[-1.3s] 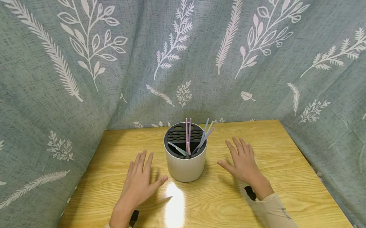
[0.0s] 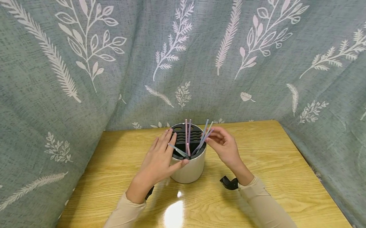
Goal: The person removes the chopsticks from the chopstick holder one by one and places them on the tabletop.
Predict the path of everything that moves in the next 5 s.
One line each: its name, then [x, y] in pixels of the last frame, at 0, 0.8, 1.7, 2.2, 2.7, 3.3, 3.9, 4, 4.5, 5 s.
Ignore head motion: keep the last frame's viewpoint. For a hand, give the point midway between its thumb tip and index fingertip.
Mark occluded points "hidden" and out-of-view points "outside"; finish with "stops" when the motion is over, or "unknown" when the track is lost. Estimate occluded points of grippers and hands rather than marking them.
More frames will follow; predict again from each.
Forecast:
pale green chopstick: [206, 135] [204, 132] [234, 137] [228, 158] [226, 161] [225, 165] stops
purple chopstick: [203, 142] [203, 142] [203, 142] [203, 142] [203, 142] [203, 142] [203, 142] [203, 142] [204, 143] [220, 127]
right hand: [202, 135] [206, 125] [233, 116] [222, 136] [220, 140] [221, 140] [217, 134] [214, 135] [204, 137] [229, 114]

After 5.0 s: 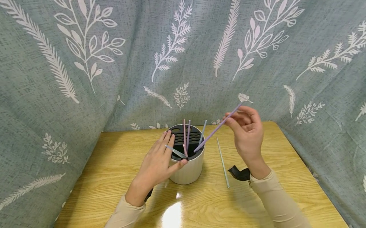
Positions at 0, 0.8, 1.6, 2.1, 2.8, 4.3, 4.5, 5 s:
purple chopstick: [218, 128] [234, 150] [227, 161] [224, 162] stops
blue chopstick: [202, 136] [202, 136] [202, 136] [202, 136] [202, 136] [238, 113] [238, 128] [230, 151]
right hand: [227, 115] [230, 128] [218, 139] [219, 140] [210, 130] [242, 103] [240, 111] [225, 132]

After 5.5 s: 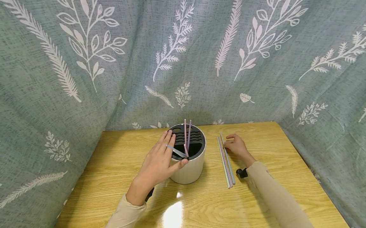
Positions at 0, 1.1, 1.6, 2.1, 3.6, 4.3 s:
purple chopstick: [189, 137] [189, 137] [189, 137] [195, 131] [230, 158] [229, 161]
right hand: [220, 140] [204, 128] [186, 133] [195, 123] [224, 138] [222, 139]

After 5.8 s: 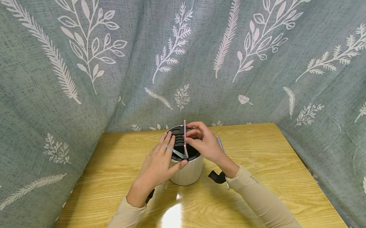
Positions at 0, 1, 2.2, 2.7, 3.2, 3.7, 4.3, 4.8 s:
pink chopstick: [185, 136] [237, 119] [229, 157] stops
pink chopstick: [186, 151] [186, 151] [186, 151] [186, 151] [186, 151] [186, 151] [190, 145] [239, 112]
right hand: [182, 132] [241, 105] [222, 139] [222, 139] [210, 134] [185, 147] [189, 141] [239, 107]

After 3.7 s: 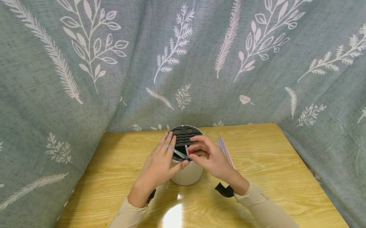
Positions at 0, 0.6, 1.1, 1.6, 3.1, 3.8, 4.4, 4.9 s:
pink chopstick: [188, 151] [191, 146] [239, 113] [236, 145] [228, 157] stops
pale green chopstick: [180, 153] [180, 153] [180, 153] [180, 153] [180, 153] [178, 152] [198, 134] [235, 117]
right hand: [186, 147] [190, 141] [241, 107] [232, 127] [210, 132] [177, 152] [201, 126] [242, 104]

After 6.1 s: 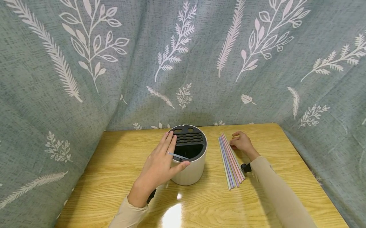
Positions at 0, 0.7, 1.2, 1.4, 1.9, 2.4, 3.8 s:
blue chopstick: [178, 156] [178, 156] [178, 156] [176, 156] [188, 144] [242, 116] [236, 156]
right hand: [225, 138] [206, 132] [176, 148] [173, 150] [186, 136] [252, 100] [226, 136]

